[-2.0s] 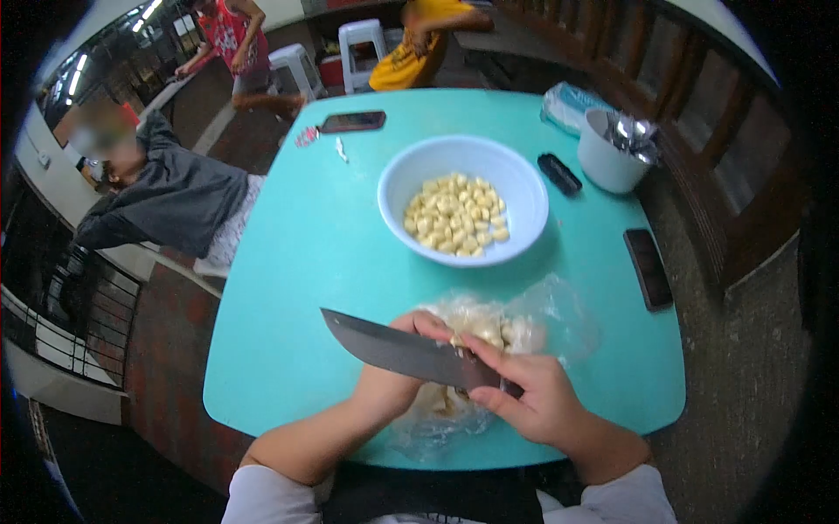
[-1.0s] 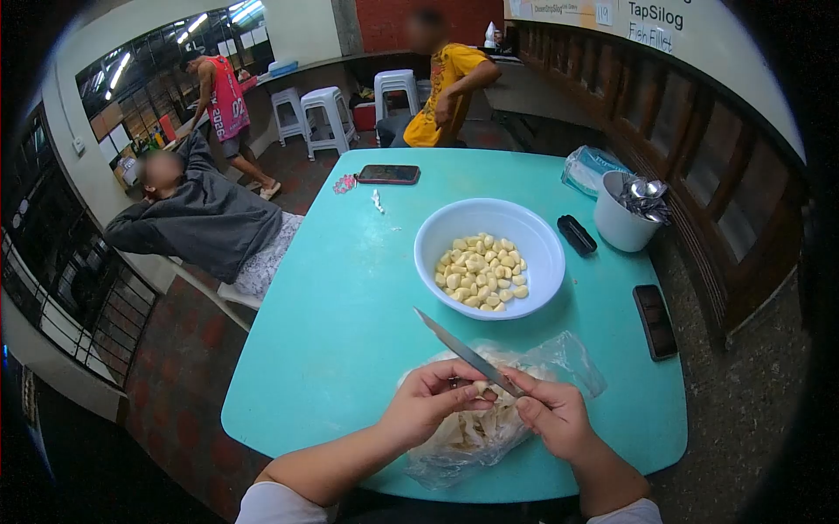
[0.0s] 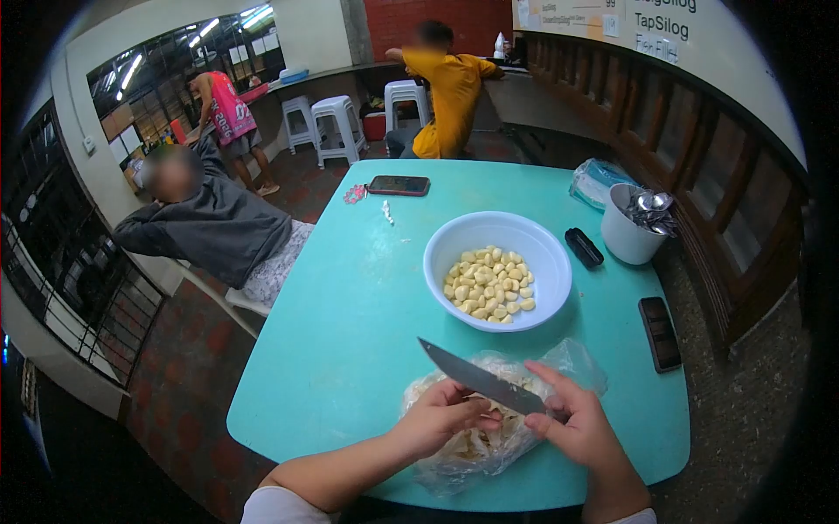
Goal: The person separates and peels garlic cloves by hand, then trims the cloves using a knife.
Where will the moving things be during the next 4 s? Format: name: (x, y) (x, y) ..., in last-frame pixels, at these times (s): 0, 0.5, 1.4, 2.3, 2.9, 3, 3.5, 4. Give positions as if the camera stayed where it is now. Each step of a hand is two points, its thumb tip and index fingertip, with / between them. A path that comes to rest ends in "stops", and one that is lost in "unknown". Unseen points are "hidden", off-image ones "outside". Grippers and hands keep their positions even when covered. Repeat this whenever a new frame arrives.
large kitchen knife: (492, 385) (462, 412) (460, 404) (514, 331) (507, 354) (501, 356) (456, 410) (446, 417)
garlic clove: hidden hidden (489, 389) (487, 391) (474, 373) (474, 373) (492, 394) (487, 392)
left hand: (485, 402)/(494, 392) (483, 397)/(494, 392) (470, 394)/(482, 381) (482, 395)/(485, 378) (460, 369)/(480, 363) (461, 371)/(482, 364) (473, 396)/(490, 386) (475, 397)/(492, 380)
right hand: (527, 423)/(533, 378) (498, 444)/(502, 391) (498, 435)/(503, 384) (544, 383)/(538, 353) (541, 394)/(543, 374) (540, 398)/(543, 377) (499, 442)/(511, 384) (492, 445)/(505, 383)

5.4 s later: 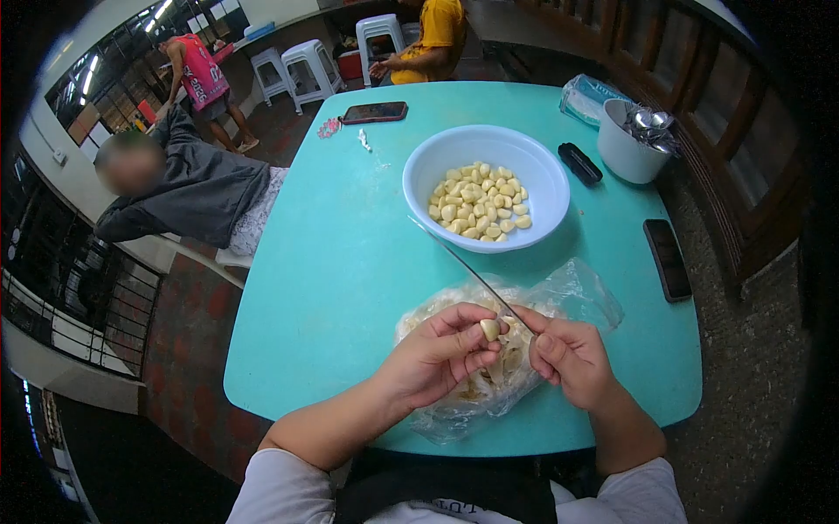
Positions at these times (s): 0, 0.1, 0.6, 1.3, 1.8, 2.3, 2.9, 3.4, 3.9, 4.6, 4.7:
large kitchen knife: (488, 287) (491, 288) (494, 289) (443, 347) (443, 341) (499, 277) (446, 346) (450, 336) (495, 273) (454, 334) (454, 333)
left hand: (474, 329)/(490, 315) (472, 330)/(489, 314) (461, 318)/(479, 298) (456, 319)/(472, 303) (468, 339)/(463, 314) (472, 328)/(478, 304) (459, 322)/(485, 306) (465, 332)/(484, 305) (481, 341)/(489, 307) (482, 337)/(467, 305) (481, 337)/(467, 308)
right hand: (538, 341)/(513, 309) (539, 339)/(515, 307) (541, 345)/(524, 300) (500, 382)/(500, 306) (500, 378)/(496, 312) (543, 342)/(516, 309) (508, 380)/(505, 310) (511, 372)/(504, 312) (547, 344)/(531, 295) (516, 372)/(507, 313) (515, 370)/(506, 312)

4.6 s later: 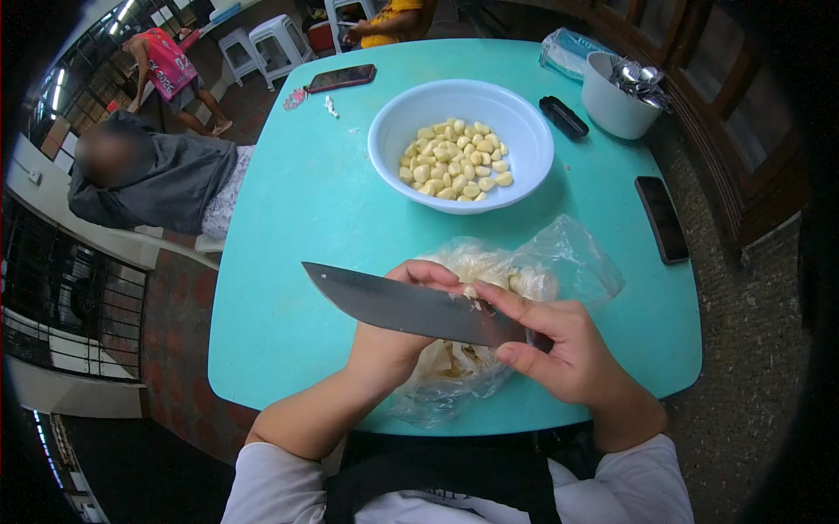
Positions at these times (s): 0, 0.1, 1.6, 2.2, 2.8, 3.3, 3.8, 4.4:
large kitchen knife: (425, 312) (425, 311) (417, 297) (404, 328) (419, 315) (478, 283) (493, 244) (464, 308)
garlic clove: (469, 292) (469, 292) hidden (463, 303) (460, 301) (460, 315) (450, 291) (459, 272)
left hand: (459, 313)/(442, 275) (458, 312)/(441, 279) (465, 327)/(427, 276) (465, 324)/(405, 268) (463, 324)/(412, 268) (465, 329)/(420, 281) (441, 309)/(419, 264) (448, 296)/(440, 264)
right hand: (499, 353)/(486, 284) (498, 351)/(485, 283) (493, 348)/(478, 286) (479, 367)/(474, 283) (479, 360)/(471, 287) (523, 327)/(491, 333) (546, 314)/(506, 278) (520, 365)/(522, 295)

